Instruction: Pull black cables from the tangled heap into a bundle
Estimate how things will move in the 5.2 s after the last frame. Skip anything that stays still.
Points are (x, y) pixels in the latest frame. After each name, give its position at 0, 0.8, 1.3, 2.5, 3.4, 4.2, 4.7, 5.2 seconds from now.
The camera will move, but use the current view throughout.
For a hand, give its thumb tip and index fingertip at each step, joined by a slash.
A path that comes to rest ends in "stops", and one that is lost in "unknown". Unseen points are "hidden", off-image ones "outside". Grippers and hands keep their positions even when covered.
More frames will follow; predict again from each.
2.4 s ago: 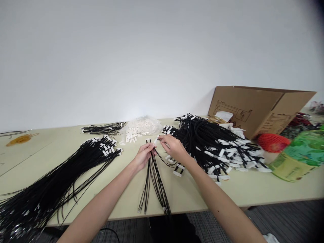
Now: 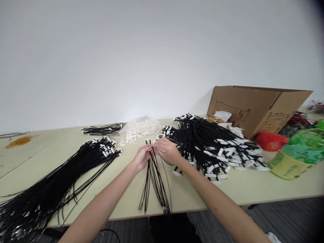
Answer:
right hand: (156, 148)/(153, 148) (173, 131)/(172, 133) (163, 141)/(165, 146) (161, 142)/(161, 145) (160, 141)/(159, 140) (155, 150)/(153, 151) (166, 134)/(164, 135) (187, 123)/(185, 120)

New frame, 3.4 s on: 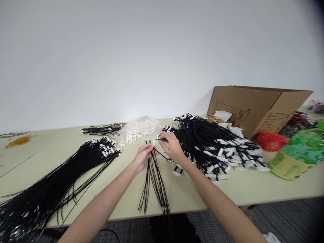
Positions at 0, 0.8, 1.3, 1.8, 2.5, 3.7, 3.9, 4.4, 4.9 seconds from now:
right hand: (160, 142)/(159, 140) (155, 150)/(153, 151) (166, 134)/(164, 135) (187, 123)/(185, 120) (163, 140)/(163, 143) (161, 144)/(159, 146) (161, 144)/(156, 141) (161, 143)/(158, 144) (154, 153)/(150, 155)

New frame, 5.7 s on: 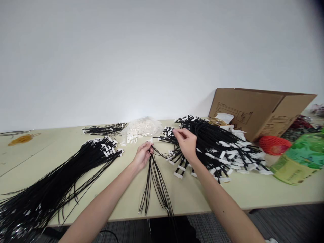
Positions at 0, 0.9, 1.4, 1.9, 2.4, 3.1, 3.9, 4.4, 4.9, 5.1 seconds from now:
left hand: (152, 143)/(152, 144) (155, 145)/(156, 146) (156, 146)/(157, 148) (158, 148)/(159, 150) (158, 147)/(159, 150) (158, 148)/(159, 150) (151, 143)/(152, 144) (154, 145)/(154, 145) (154, 145)/(154, 145) (151, 143)/(152, 144)
right hand: (176, 132)/(174, 132) (164, 142)/(165, 146) (163, 143)/(164, 146) (164, 145)/(166, 149) (163, 144)/(164, 149) (163, 144)/(162, 149) (155, 153)/(153, 154) (156, 152)/(155, 153) (155, 153)/(153, 154) (161, 143)/(158, 143)

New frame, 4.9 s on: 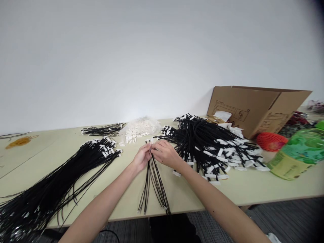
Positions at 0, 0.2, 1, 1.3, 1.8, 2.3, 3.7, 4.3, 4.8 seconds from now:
right hand: (154, 152)/(151, 153) (159, 142)/(156, 142) (160, 142)/(159, 144) (160, 142)/(160, 145) (159, 143)/(158, 145) (159, 144)/(158, 147) (153, 154)/(152, 156) (152, 154)/(152, 156) (155, 147)/(151, 148)

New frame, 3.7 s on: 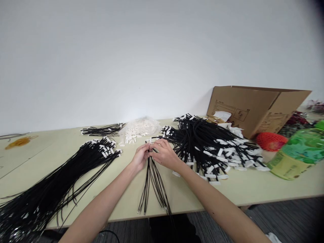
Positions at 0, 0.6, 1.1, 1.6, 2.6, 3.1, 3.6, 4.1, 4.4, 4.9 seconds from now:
right hand: (153, 154)/(152, 156) (152, 155)/(152, 157) (155, 147)/(151, 148) (182, 126)/(179, 122) (160, 143)/(160, 147) (160, 143)/(161, 147) (158, 144)/(158, 147) (158, 144)/(159, 148) (158, 144)/(155, 141) (152, 154)/(150, 155)

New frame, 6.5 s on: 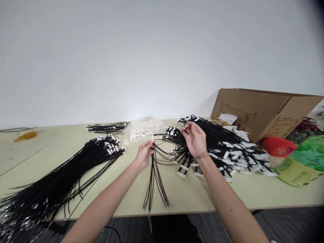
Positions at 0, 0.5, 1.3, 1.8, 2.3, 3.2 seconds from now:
right hand: (194, 124)/(189, 123) (172, 137)/(169, 138) (167, 142)/(165, 143) (167, 143)/(163, 144) (166, 144)/(162, 144) (165, 145)/(162, 146)

